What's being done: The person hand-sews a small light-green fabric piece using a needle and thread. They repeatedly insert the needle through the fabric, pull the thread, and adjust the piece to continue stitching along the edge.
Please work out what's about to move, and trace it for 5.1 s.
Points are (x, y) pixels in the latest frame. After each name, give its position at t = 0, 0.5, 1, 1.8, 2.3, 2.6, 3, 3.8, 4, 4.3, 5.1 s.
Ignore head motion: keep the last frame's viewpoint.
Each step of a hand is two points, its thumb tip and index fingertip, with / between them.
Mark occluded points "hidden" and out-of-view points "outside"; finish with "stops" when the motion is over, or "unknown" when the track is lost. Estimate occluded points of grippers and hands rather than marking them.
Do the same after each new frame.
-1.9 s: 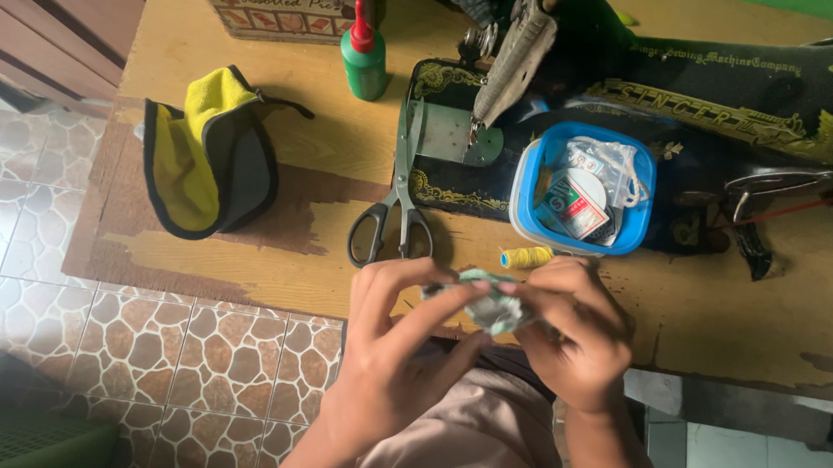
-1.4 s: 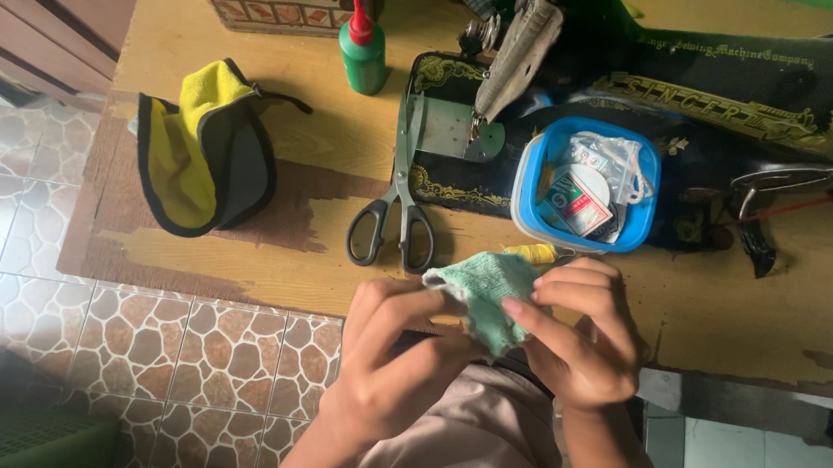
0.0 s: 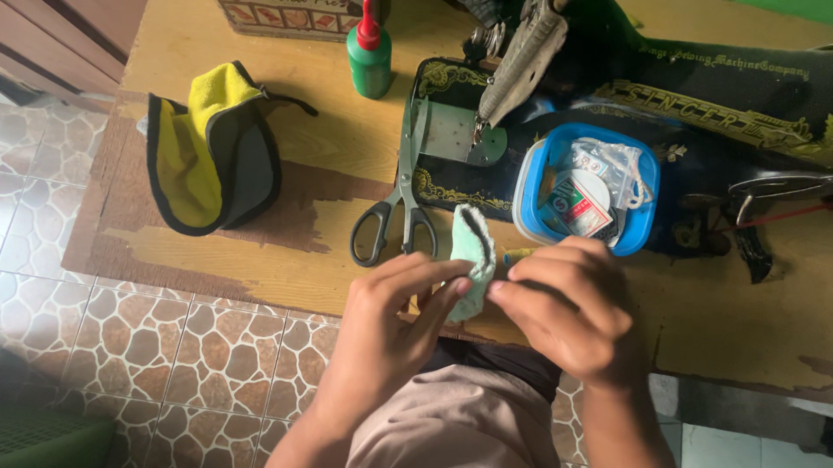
small light-green fabric piece: (471, 260) (488, 256) (504, 246) (492, 259) (516, 262) (518, 265) (520, 269) (526, 272) (524, 272) (509, 268) (493, 265)
left hand: (466, 285)/(467, 267) (479, 288)/(480, 267) (511, 301)/(490, 228) (472, 287)/(511, 264) (499, 265)/(521, 235) (500, 271)/(523, 231) (493, 286)/(522, 240) (501, 285)/(532, 244) (496, 285)/(529, 243) (500, 278)/(524, 242) (499, 282)/(508, 253)
right hand: (492, 290)/(501, 282) (526, 273)/(535, 281) (531, 268)/(547, 269) (539, 277)/(539, 267) (560, 274)/(543, 268) (571, 278)/(554, 278) (573, 288)/(556, 288) (585, 283)/(575, 286) (592, 284)/(582, 286) (598, 277)/(587, 278) (513, 272)/(529, 244)

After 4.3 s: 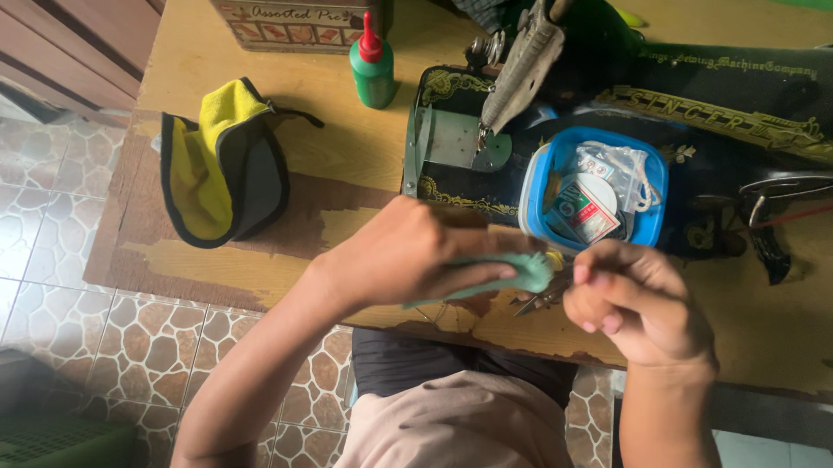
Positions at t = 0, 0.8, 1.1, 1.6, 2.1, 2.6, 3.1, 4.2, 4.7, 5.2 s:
small light-green fabric piece: (508, 274) (491, 271) (537, 258) (551, 272) (558, 275) (530, 279) (518, 263) (516, 310) (504, 304) (491, 296)
left hand: (499, 285)/(522, 247) (497, 288)/(505, 259) (462, 297)/(468, 252) (439, 272)/(440, 258) (433, 286)/(422, 244) (454, 296)/(459, 287) (469, 288)/(471, 263) (492, 313)/(490, 299) (484, 278)/(480, 277) (442, 272)/(435, 274)
right hand: (600, 280)/(588, 282) (513, 277)/(528, 250) (580, 270)/(581, 269) (593, 292)/(585, 264) (615, 295)/(605, 257) (572, 309)/(568, 263) (557, 288)/(587, 257) (489, 320)/(507, 287) (491, 281)/(513, 281) (488, 279)/(506, 279)

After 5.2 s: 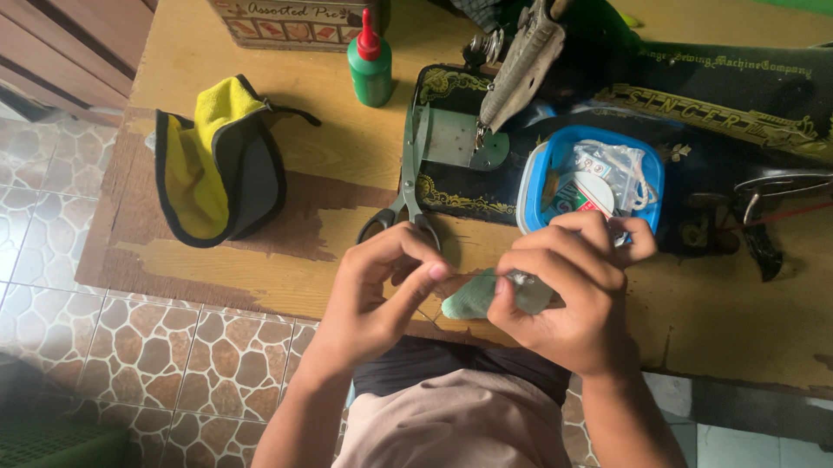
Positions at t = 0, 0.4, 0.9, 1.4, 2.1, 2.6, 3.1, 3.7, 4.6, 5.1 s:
small light-green fabric piece: (495, 295) (488, 295) (489, 290) (486, 288) (489, 279) (491, 284) (492, 300) (480, 299) (479, 299) (476, 285)
left hand: (446, 272)/(439, 274) (410, 257)/(410, 264) (382, 246)/(381, 255) (363, 214)/(368, 227) (367, 234)/(370, 242) (452, 296)/(476, 235) (464, 298)/(469, 284) (437, 279)/(445, 266) (458, 275)/(436, 290) (449, 267)/(433, 288)
right hand: (492, 279)/(510, 278) (489, 272)/(508, 277) (487, 265)/(505, 270) (474, 264)/(476, 255) (479, 256)/(478, 248) (477, 314)/(489, 242) (509, 319)/(506, 278) (523, 326)/(518, 282) (499, 300)/(512, 279) (509, 285)/(519, 270)

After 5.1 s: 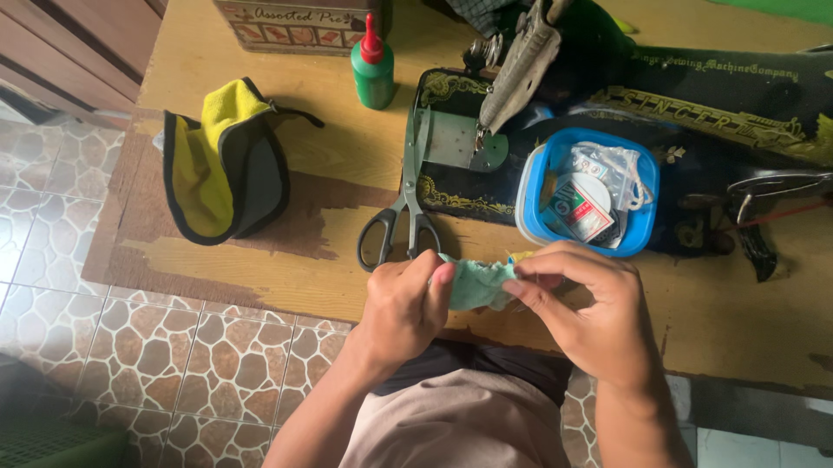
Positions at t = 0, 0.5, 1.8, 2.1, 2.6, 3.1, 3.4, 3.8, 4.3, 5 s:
small light-green fabric piece: (478, 283) (476, 282) (489, 279) (511, 288) (511, 297) (502, 291) (505, 284) (520, 281) (532, 276) (554, 280)
left hand: (451, 265)/(435, 286) (437, 259)/(425, 288) (460, 264)/(440, 290) (488, 291)/(476, 276) (473, 257)/(466, 288) (440, 245)/(431, 290) (413, 240)/(407, 294) (392, 236)/(396, 290) (339, 224)/(345, 277) (423, 238)/(406, 223)
right hand: (510, 283)/(520, 268) (517, 285)/(528, 279) (534, 311)/(549, 244) (484, 300)/(491, 255) (476, 307)/(487, 282) (484, 293)/(496, 276) (489, 287)/(498, 270) (500, 282)/(506, 267) (517, 278)/(523, 260) (530, 277)/(548, 263)

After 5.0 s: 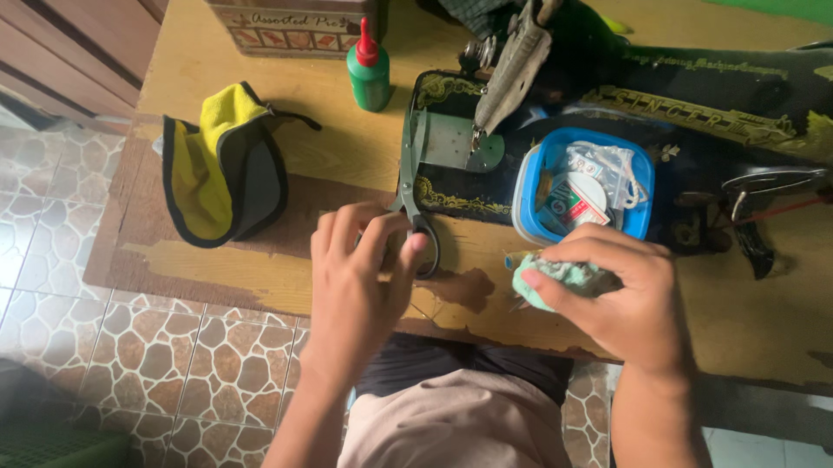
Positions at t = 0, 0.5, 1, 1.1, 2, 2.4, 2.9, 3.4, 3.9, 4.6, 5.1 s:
small light-green fabric piece: (552, 279) (547, 290) (529, 296) (532, 293) (505, 287) (485, 289) (483, 282) (493, 291) (501, 299) (504, 307) (486, 298)
left hand: (421, 238)/(404, 223) (500, 270)/(480, 298) (451, 258)/(451, 307) (440, 251)/(441, 298) (491, 285)/(475, 263) (464, 268)/(453, 266) (433, 268)/(432, 265) (431, 264)/(410, 227) (488, 291)/(477, 280) (470, 293)/(451, 295) (447, 274)/(433, 279)
right hand: (527, 276)/(545, 262) (522, 293)/(537, 277) (509, 300)/(524, 284) (508, 297)/(522, 281) (501, 317)/(512, 245) (525, 323)/(529, 238) (538, 303)/(551, 271) (548, 318)/(571, 276) (540, 311)/(565, 269) (566, 305)/(595, 296) (558, 330)/(608, 294)

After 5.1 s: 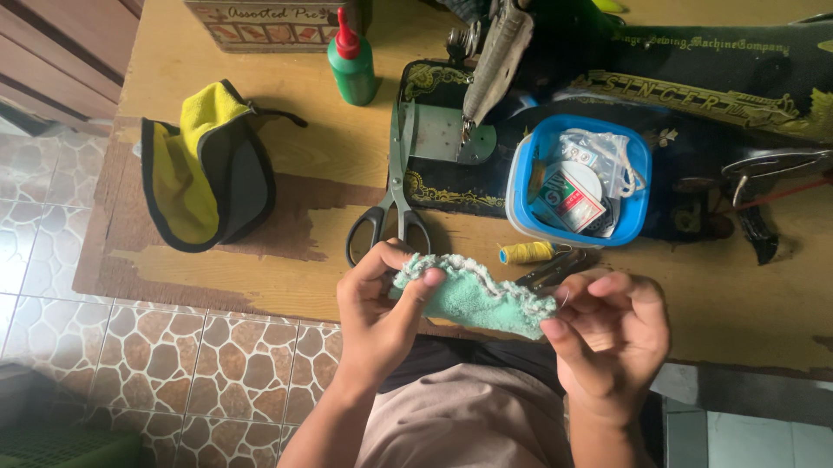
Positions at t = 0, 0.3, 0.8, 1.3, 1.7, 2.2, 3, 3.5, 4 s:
small light-green fabric piece: (476, 295) (475, 297) (486, 309) (490, 307) (496, 295) (526, 308) (526, 320) (525, 313) (521, 307)
left hand: (436, 272)/(422, 278) (436, 274)/(423, 280) (440, 280)/(422, 289) (438, 283)/(420, 287) (462, 309)/(437, 243) (500, 307)/(494, 297) (510, 326)/(485, 304) (492, 310)/(487, 285) (478, 290)/(473, 271)
right hand: (551, 325)/(601, 287) (547, 326)/(585, 289) (561, 314)/(568, 293) (566, 322)/(579, 281) (549, 317)/(553, 299) (555, 305)/(559, 287) (574, 320)/(586, 311) (600, 311)/(612, 294) (605, 303)/(613, 285)

